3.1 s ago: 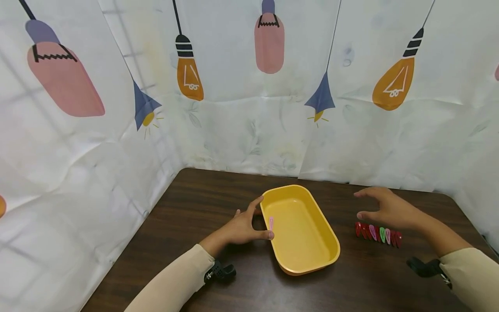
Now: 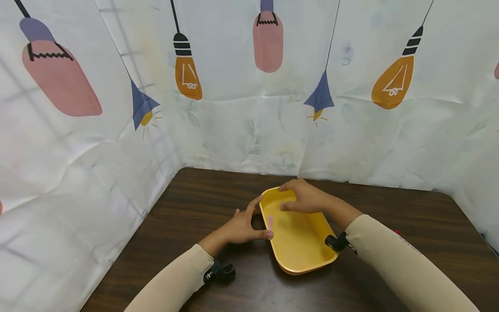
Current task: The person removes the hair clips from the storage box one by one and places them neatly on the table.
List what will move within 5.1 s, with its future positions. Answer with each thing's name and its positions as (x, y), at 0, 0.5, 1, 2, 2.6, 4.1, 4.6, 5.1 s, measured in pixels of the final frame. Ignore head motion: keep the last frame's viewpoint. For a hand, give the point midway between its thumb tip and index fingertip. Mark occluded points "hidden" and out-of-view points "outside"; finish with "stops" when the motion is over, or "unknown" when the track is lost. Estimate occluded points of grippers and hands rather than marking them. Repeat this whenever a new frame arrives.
light pink hair clip: (271, 223) (271, 223) (271, 223) (270, 222) (270, 222) (282, 208) (291, 204) (307, 204)
right hand: (272, 200) (267, 213) (267, 223) (262, 228) (263, 228) (274, 212) (284, 209) (299, 207)

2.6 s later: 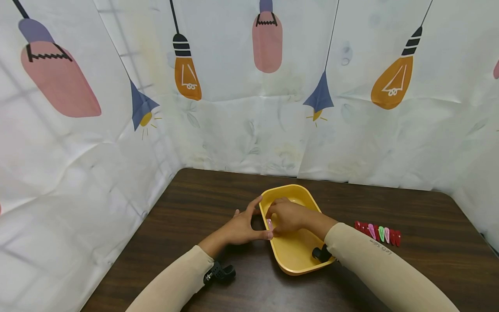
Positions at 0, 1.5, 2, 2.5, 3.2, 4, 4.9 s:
light pink hair clip: (270, 223) (281, 208) (291, 205) (307, 204) (327, 209) (346, 216) (352, 224)
right hand: (263, 229) (274, 212) (284, 209) (299, 208) (321, 213) (339, 220) (345, 228)

